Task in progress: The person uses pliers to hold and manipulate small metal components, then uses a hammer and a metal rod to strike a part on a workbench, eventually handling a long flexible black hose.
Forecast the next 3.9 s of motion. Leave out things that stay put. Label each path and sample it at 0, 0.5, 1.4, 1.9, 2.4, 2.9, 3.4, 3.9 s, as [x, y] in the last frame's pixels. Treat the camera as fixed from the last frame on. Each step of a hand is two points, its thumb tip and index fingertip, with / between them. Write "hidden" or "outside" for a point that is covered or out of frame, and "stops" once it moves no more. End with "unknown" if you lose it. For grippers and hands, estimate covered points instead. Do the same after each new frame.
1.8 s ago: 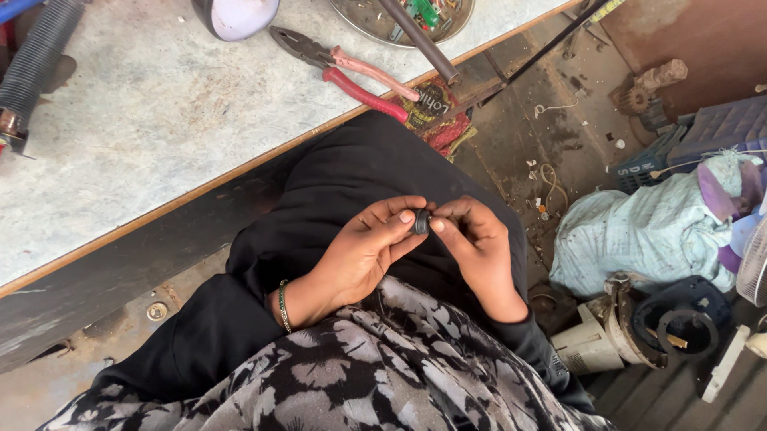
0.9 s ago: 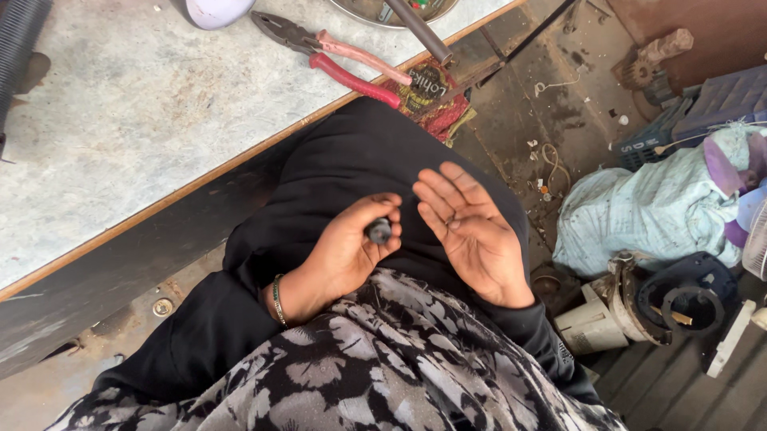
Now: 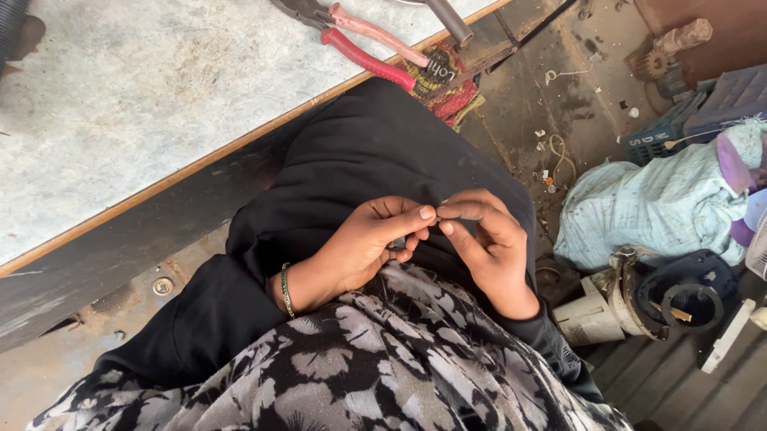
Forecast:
small black round plastic part: [398, 243] [398, 246] [300, 138] [245, 77] [266, 97] [240, 93] [243, 107] [252, 98]
left hand: [423, 211]/[424, 226] [426, 218]/[436, 221] [427, 223]/[431, 230] [275, 84]/[268, 78] [299, 107]/[302, 101] [244, 56]/[274, 52] [242, 84]/[282, 57] [246, 62]/[278, 54]
right hand: [445, 225]/[443, 211] [449, 219]/[447, 210] [439, 226]/[448, 220] [398, 184]/[395, 158] [301, 131]/[298, 102] [355, 6]/outside [245, 106]/[236, 81] [353, 11]/outside

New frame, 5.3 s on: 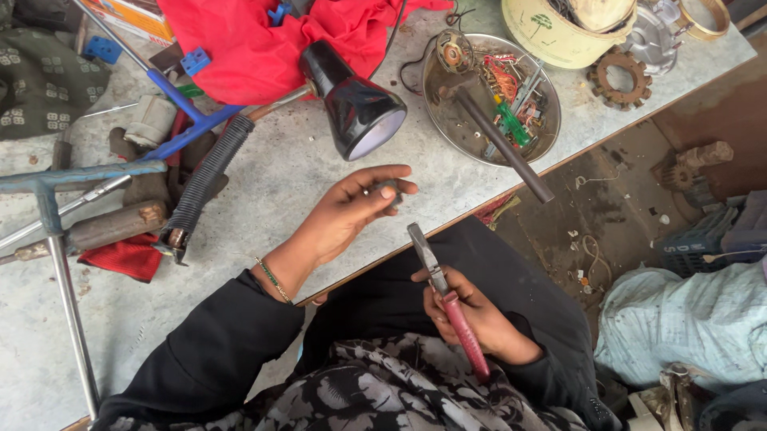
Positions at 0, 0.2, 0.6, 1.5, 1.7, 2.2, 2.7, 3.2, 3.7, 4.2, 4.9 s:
small black round plastic part: [387, 192] [395, 200] [401, 207] [401, 205] [399, 208] [400, 209] [404, 207] [398, 210] [390, 211] [396, 198] [409, 205]
red-handled pliers: [447, 297] [445, 297] [447, 290] [444, 284] [438, 291] [445, 293] [449, 291] [445, 295] [442, 275] [441, 257] [457, 276]
left hand: [389, 192]/[408, 172] [398, 202]/[415, 185] [405, 213]/[421, 197] [401, 222]/[413, 190] [405, 221]/[414, 199] [398, 222]/[416, 193] [407, 222]/[409, 205] [417, 230]/[412, 202] [387, 203]/[402, 182] [403, 169]/[426, 155] [406, 179]/[423, 181]
right hand: [435, 299]/[417, 277] [434, 299]/[414, 279] [439, 288]/[412, 284] [440, 312]/[424, 276] [431, 318]/[417, 278] [441, 316]/[419, 284] [446, 310]/[423, 279] [446, 321]/[422, 286] unknown

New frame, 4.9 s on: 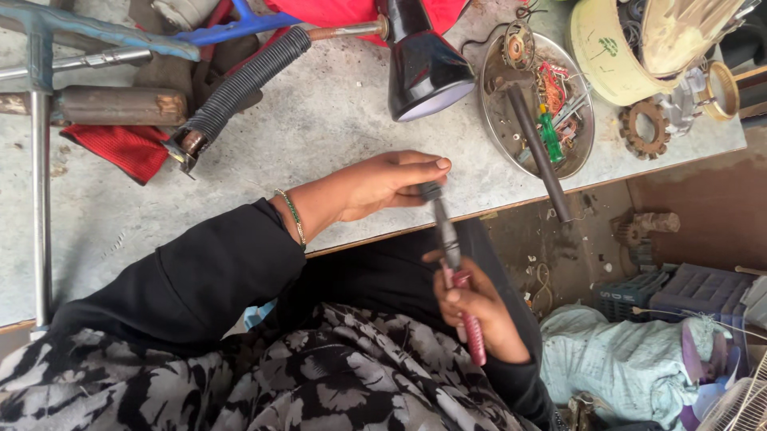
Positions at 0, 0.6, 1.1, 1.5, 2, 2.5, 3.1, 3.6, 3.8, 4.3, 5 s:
small black round plastic part: [430, 189] [425, 193] [422, 182] [425, 186] [428, 190] [442, 185] [433, 191] [431, 180] [429, 174] [422, 159] [413, 136]
red-handled pliers: [455, 273] [453, 271] [453, 273] [457, 275] [460, 273] [460, 271] [463, 272] [463, 265] [459, 263] [465, 239] [467, 189]
left hand: [442, 162]/[446, 170] [442, 167]/[447, 175] [439, 196]/[447, 188] [454, 192]/[443, 186] [440, 151]/[438, 189] [437, 148]/[418, 202] [450, 148]/[426, 202] [450, 186]/[430, 198] [451, 181]/[442, 189] [424, 159]/[430, 155] [411, 116]/[418, 135]
right hand: [451, 294]/[431, 257] [450, 290]/[429, 256] [438, 291]/[436, 250] [441, 290]/[455, 243] [445, 293]/[453, 246] [444, 292]/[452, 247] [448, 289]/[458, 249] [447, 282]/[460, 239] [445, 282]/[461, 237] [448, 257]/[477, 214] [463, 202]/[473, 171]

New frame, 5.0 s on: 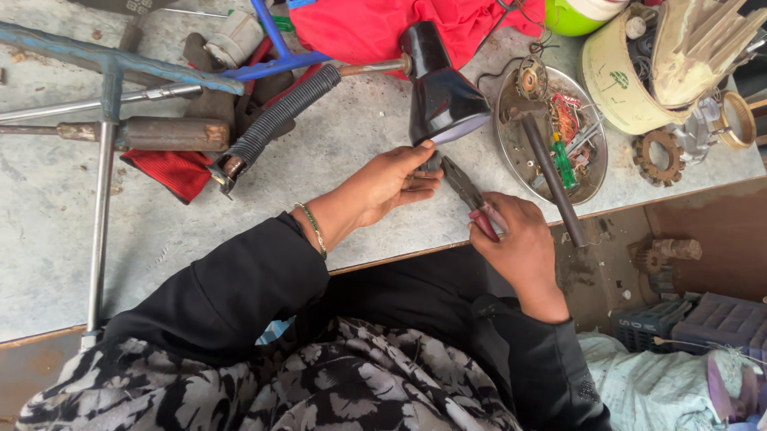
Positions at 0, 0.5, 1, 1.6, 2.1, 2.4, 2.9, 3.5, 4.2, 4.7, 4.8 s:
small black round plastic part: [429, 160] [424, 160] [431, 166] [423, 161] [428, 163] [432, 164] [422, 162] [442, 184] [458, 217] hidden hidden
red-handled pliers: [482, 211] [499, 196] [511, 174] stops
left hand: [428, 142]/[433, 159] [422, 141]/[429, 156] [424, 148]/[441, 163] [417, 145]/[429, 158] [418, 145]/[433, 159] [428, 147]/[435, 163] [415, 150]/[424, 157] [440, 196]/[451, 171] [275, 201]/[272, 157] unknown
right hand: [476, 223]/[486, 193] [492, 212]/[497, 192] [437, 197]/[442, 180] [467, 196]/[476, 183] [308, 290]/[308, 268] [309, 281]/[295, 269] [396, 235]/[399, 226] [456, 209]/[461, 201] [464, 245]/[469, 238] [564, 308]/[570, 305] [575, 348]/[581, 346]

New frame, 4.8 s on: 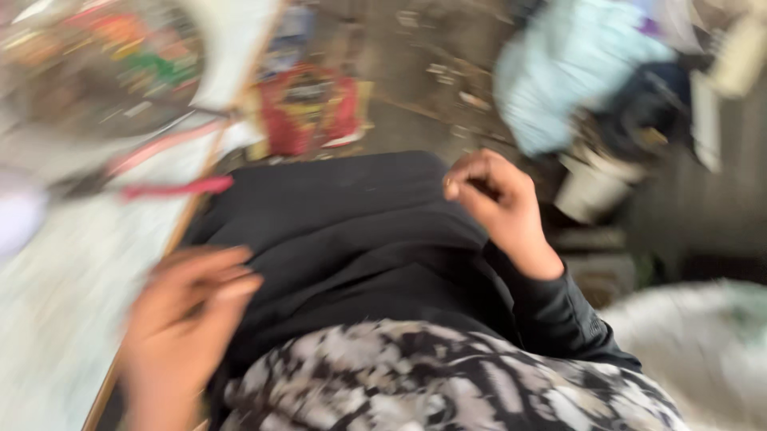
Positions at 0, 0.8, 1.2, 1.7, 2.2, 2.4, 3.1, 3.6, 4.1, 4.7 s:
black desk lamp with ribbed flexible neck: [14, 213] [14, 213] [14, 213] [14, 213] [14, 213] [14, 213] outside [286, 199] [513, 212] [554, 132]
left hand: [240, 289]/[229, 267] [351, 309]/[346, 296] [364, 311]/[354, 299] [353, 300]/[345, 291] [305, 277]/[298, 254] [229, 271]/[214, 250] outside [199, 256]/[80, 182] [418, 354]/[354, 236] [362, 290]/[361, 254]
right hand: [458, 193]/[458, 188] [376, 303]/[371, 287] [381, 300]/[377, 290] [370, 295]/[370, 279] [338, 218]/[332, 209] [308, 121]/[308, 114] [368, 121]/[368, 98] [357, 180]/[348, 152] [439, 199]/[430, 174] [519, 125]/[496, 112]

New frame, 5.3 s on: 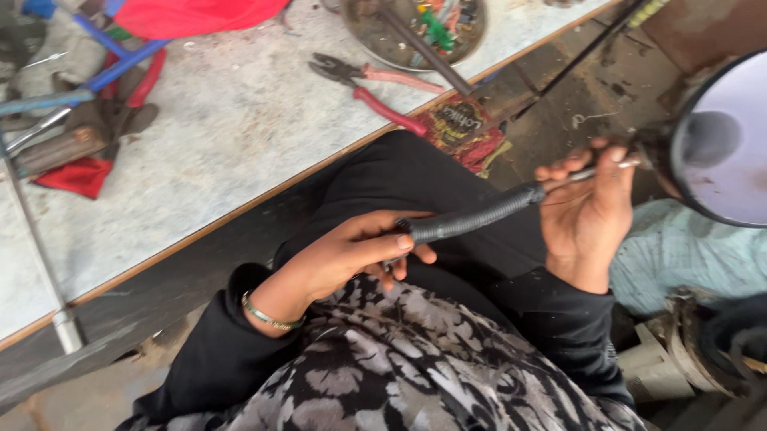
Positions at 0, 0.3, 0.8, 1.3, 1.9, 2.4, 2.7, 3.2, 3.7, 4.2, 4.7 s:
black desk lamp with ribbed flexible neck: [659, 153] [679, 138] [668, 132] [650, 158] [602, 177] [455, 234] [518, 212] [487, 174] [516, 196] [432, 183] [259, 179]
left hand: [406, 239]/[431, 218] [400, 230]/[427, 213] [416, 252]/[443, 216] [440, 282]/[456, 213] [447, 284]/[451, 227] [461, 254]/[443, 223] [501, 240]/[504, 191] [479, 192]/[484, 176] [495, 217]/[504, 194] [406, 237]/[423, 218] [271, 205]/[265, 198]
right hand: [620, 153]/[598, 148] [551, 178]/[555, 126] [566, 170]/[570, 135] [606, 165]/[604, 142] [581, 173]/[561, 163] [458, 256]/[458, 228] [465, 240]/[462, 221] [467, 236]/[457, 223] [504, 224]/[519, 156] [493, 161]/[487, 106] [452, 94]/[451, 58]

